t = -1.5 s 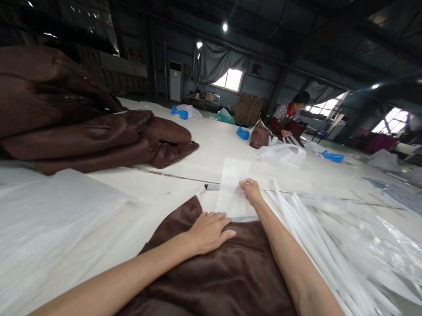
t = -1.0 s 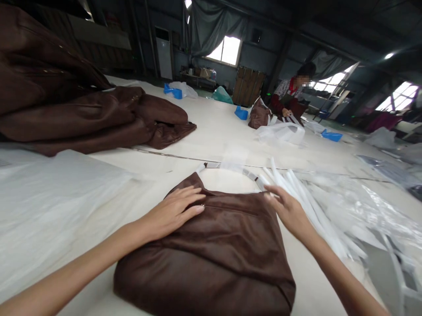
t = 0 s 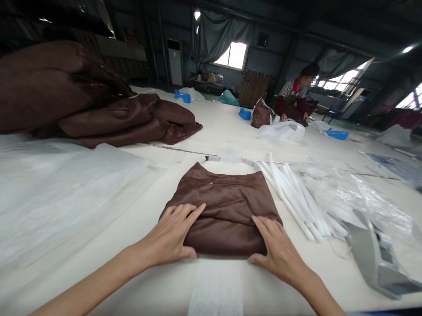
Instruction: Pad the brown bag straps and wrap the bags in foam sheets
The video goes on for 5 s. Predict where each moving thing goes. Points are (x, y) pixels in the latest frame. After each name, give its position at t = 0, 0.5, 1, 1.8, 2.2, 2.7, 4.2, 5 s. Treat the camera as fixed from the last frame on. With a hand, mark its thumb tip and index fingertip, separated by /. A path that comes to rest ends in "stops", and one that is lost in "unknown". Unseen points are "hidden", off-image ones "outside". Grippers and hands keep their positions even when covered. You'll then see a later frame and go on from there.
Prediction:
brown leather handbag: (221, 211) (221, 207) (224, 204) (220, 211) (220, 204) (218, 205) (229, 207) (226, 204)
left hand: (193, 247)/(205, 206) (195, 238)/(205, 209) (218, 224)/(220, 204) (261, 198)/(246, 201) (258, 193)/(244, 200) (256, 205)/(254, 203) (217, 213)/(215, 209) (210, 220)/(211, 208)
right hand: (254, 252)/(250, 216) (260, 255)/(262, 214) (259, 244)/(264, 223) (262, 236)/(265, 213) (265, 216)/(269, 213) (275, 207)/(266, 204) (258, 225)/(262, 218) (254, 217)/(254, 207)

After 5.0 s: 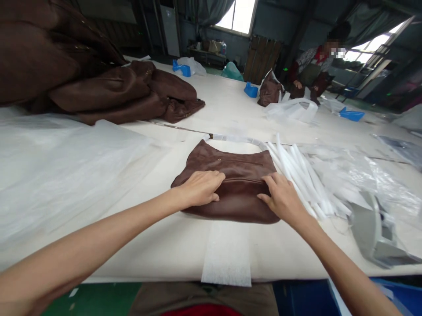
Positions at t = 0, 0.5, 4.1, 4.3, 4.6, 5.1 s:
brown leather handbag: (231, 183) (230, 180) (222, 170) (225, 173) (234, 185) (226, 184)
wide white foam sheet: hidden hidden hidden (91, 175) (120, 171) (239, 167)
left hand: (215, 197)/(217, 186) (218, 190)/(225, 192) (222, 201)/(227, 180) (222, 200)/(227, 181) (222, 194)/(228, 179) (224, 212)/(231, 187)
right hand: (259, 195)/(259, 186) (229, 212)/(224, 201) unknown

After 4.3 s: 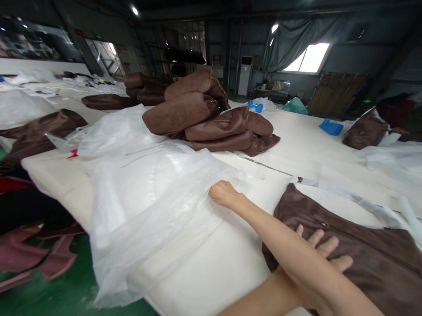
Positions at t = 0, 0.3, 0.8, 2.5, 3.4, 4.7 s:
brown leather handbag: (346, 246) (371, 277) (351, 268) (376, 260) (366, 246) (356, 249)
wide white foam sheet: (201, 195) (236, 206) (362, 241) outside (365, 313) outside
left hand: (350, 296)/(351, 261) (347, 283)/(349, 257) outside/(360, 275) (362, 286)/(353, 278) (334, 261)/(332, 263) (316, 264)/(358, 281)
right hand: (207, 195)/(201, 189) (253, 198)/(246, 199) outside outside outside outside

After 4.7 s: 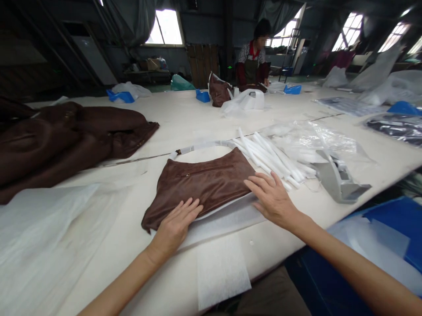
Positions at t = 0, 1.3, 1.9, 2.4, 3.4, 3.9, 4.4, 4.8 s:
brown leather handbag: (201, 186) (198, 189) (207, 183) (204, 185) (207, 193) (204, 194) (200, 195) (203, 194)
long white foam strip: (221, 268) (221, 268) (221, 268) (221, 268) (221, 268) (221, 268) (194, 142) (197, 151)
wide white foam sheet: (218, 221) (236, 215) (219, 219) (212, 226) (227, 228) stops
white foam tube: hidden (259, 154) (216, 244) (216, 213) hidden hidden hidden hidden
left hand: (184, 217)/(203, 205) (190, 218)/(207, 204) (197, 210)/(211, 201) (195, 219)/(211, 206) (215, 216)/(220, 197) (212, 220)/(217, 197) (214, 221)/(218, 197) (212, 218)/(217, 197)
right hand: (255, 198)/(247, 187) (244, 147)/(245, 141) (268, 217)/(261, 218) (247, 206)/(243, 206) (237, 226)/(218, 220) (213, 154)/(212, 150) (206, 138)/(209, 138) (207, 154)/(207, 152)

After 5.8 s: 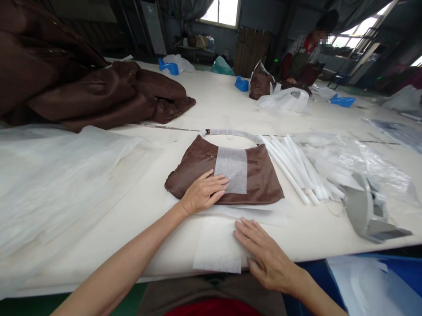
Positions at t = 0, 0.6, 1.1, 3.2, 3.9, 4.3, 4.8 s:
long white foam strip: (230, 176) (229, 177) (224, 187) hidden hidden (225, 175) (230, 179)
piece of clear tape: hidden hidden hidden (383, 207) (396, 238) (347, 242) (237, 171)
left hand: (223, 192)/(228, 189) (223, 195)/(226, 192) (214, 182)/(226, 188) unknown
right hand: (255, 257)/(234, 233) (237, 257)/(221, 246) (231, 183)/(236, 189) (387, 204)/(388, 214) (403, 233)/(400, 243) (345, 240)/(354, 256) (244, 176)/(243, 181)

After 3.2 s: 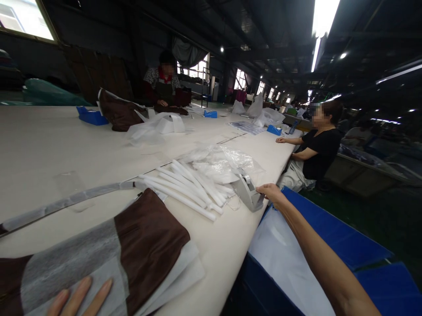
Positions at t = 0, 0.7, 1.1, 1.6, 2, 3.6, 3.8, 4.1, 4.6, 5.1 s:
brown leather handbag: hidden hidden (65, 313) outside outside hidden outside outside outside outside
long white foam strip: hidden hidden (85, 295) (84, 304) (85, 304) hidden (81, 297) (87, 301) (91, 312) (91, 314)
piece of clear tape: (255, 189) (267, 207) (249, 244) (92, 289) (97, 266) hidden hidden hidden hidden hidden
piece of clear tape: hidden hidden hidden hidden hidden (265, 207) (271, 215) (206, 258) outside outside
right hand: (254, 185)/(258, 192) (266, 202)/(270, 207) (247, 245)/(257, 251) (111, 283)/(113, 293) (99, 263)/(107, 250) (268, 203)/(269, 208) (268, 213)/(272, 219) (212, 260)/(226, 267) outside (63, 308)/(75, 306)

